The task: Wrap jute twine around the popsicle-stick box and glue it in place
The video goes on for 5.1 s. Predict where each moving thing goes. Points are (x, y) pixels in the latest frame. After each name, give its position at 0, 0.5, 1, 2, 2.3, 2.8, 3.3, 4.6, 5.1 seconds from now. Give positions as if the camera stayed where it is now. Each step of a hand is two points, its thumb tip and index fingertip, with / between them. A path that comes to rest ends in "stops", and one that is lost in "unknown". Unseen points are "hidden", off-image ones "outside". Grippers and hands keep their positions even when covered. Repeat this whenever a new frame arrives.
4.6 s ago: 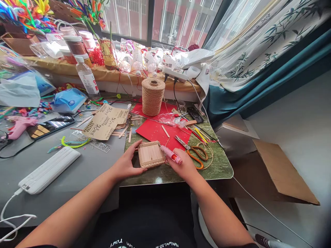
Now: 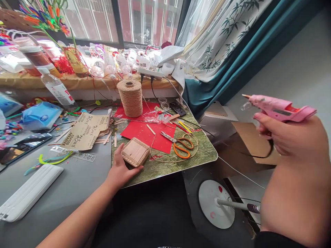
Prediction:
twine-wrapped popsicle-stick box: (136, 152) (134, 155) (139, 154) (139, 154) (139, 154) (128, 150) stops
pink hot glue gun: (279, 109) (155, 144) (153, 165) (155, 163) (155, 163) (165, 152) (166, 142) stops
left hand: (140, 167)/(123, 144) (130, 169)/(122, 143) (136, 169)/(125, 143) (136, 169)/(127, 144) (137, 169)/(127, 144) (130, 162)/(110, 143) (169, 157)/(169, 153) (166, 154)/(166, 153) (168, 156)/(165, 156)
right hand: (257, 115)/(257, 102) (148, 152)/(143, 147) (147, 173)/(143, 166) (148, 170)/(147, 171) (148, 170)/(147, 169) (159, 159)/(159, 156) (167, 152)/(165, 140) (188, 125)/(187, 124) (181, 148)/(180, 148)

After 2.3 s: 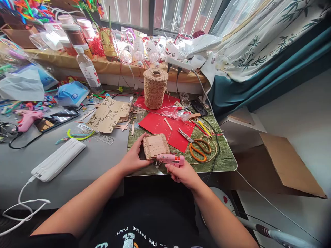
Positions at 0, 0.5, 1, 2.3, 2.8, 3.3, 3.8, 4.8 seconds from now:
twine-wrapped popsicle-stick box: (156, 146) (146, 140) stops
pink hot glue gun: (172, 159) (185, 150) (189, 140) (184, 136) (184, 138) (185, 139) (188, 141) (184, 138)
long translucent glue stick: hidden hidden hidden hidden (241, 159) (226, 179) (237, 174) (224, 168)
left hand: (153, 160)/(146, 133) (147, 153)/(132, 130) (189, 156)/(189, 153) (186, 152)/(184, 151) (188, 155)/(182, 154) (188, 157)/(184, 155) (189, 160)/(183, 160) (185, 155)/(180, 154)
right hand: (165, 165)/(162, 163) (178, 156)/(178, 152) (190, 151)/(187, 138) (210, 126)/(209, 125) (206, 150)/(203, 149) (200, 151)/(197, 147) (202, 150)/(198, 149) (201, 148)/(196, 154)

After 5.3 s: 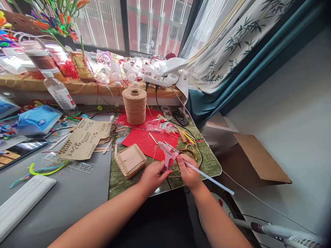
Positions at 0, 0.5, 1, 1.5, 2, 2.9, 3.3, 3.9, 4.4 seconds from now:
pink hot glue gun: (169, 153) (169, 153) (177, 161) (153, 170) (150, 170) (149, 169) stops
long translucent glue stick: (208, 177) (203, 176) (213, 171) (191, 165) (186, 163) (182, 161) (182, 161) (182, 160) (183, 156)
left hand: (172, 172)/(168, 171) (168, 169)/(166, 171) (135, 191)/(137, 188) (132, 177)/(117, 152) stops
right hand: (179, 159)/(178, 165) (163, 162)/(162, 159) (171, 166)/(168, 167) (149, 178)/(145, 175) (145, 177)/(143, 176) (144, 175)/(141, 178) (144, 176)/(141, 176) (144, 176)/(141, 176) (143, 177)/(140, 171)

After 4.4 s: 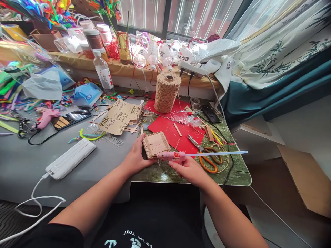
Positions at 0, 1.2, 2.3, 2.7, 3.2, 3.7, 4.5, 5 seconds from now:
twine-wrapped popsicle-stick box: (156, 145) (154, 137) (157, 145) (157, 146) (157, 145) (157, 145) (158, 145) (162, 163)
pink hot glue gun: (173, 156) (177, 157) (173, 157) (174, 157) (174, 158) (176, 158) (179, 159) (187, 150)
long translucent glue stick: (217, 154) (224, 155) (214, 158) (214, 158) (215, 159) (216, 161) (219, 165) (236, 156)
left hand: (155, 160)/(145, 134) (205, 160)/(198, 160) (154, 160)/(148, 135) (155, 160)/(148, 136) (155, 160)/(148, 136) (151, 157)/(147, 135) (154, 158)/(148, 135) (151, 176)/(158, 145)
right hand: (169, 163)/(165, 157) (172, 164)/(170, 158) (168, 164)/(164, 159) (168, 163)/(164, 158) (169, 164)/(164, 158) (171, 164)/(164, 158) (174, 165)/(167, 157) (183, 155)/(176, 154)

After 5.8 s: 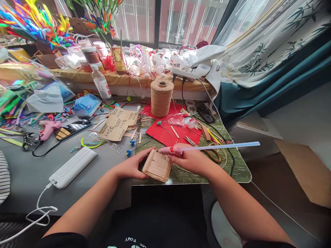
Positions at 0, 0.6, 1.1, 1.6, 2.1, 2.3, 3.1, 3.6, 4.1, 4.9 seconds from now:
long translucent glue stick: (221, 146) (215, 141) (214, 142) (214, 142) (213, 141) (214, 142) (213, 143) (218, 146) (221, 154) (218, 150)

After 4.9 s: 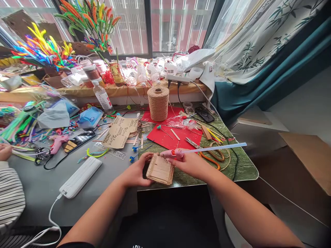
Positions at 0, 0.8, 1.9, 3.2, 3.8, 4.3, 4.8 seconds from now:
twine-wrapped popsicle-stick box: (160, 169) (161, 170) (155, 160) (158, 165) stops
pink hot glue gun: (173, 154) (203, 155) (206, 156) (203, 155) (209, 163) (242, 157) (207, 156)
long translucent glue stick: (215, 148) (223, 160) (229, 164) (225, 163) (237, 166) (240, 168) (242, 171)
left hand: (153, 182)/(155, 155) (156, 184)/(155, 151) (150, 171)/(147, 150) (138, 161)/(141, 161) (166, 174)/(168, 160) (141, 156)/(140, 154) (152, 162)/(152, 154)
right hand: (169, 161)/(162, 154) (204, 156)/(201, 161) (204, 157)/(201, 161) (202, 156)/(200, 160) (207, 169)/(201, 173) (245, 155)/(239, 159) (202, 161)/(199, 161)

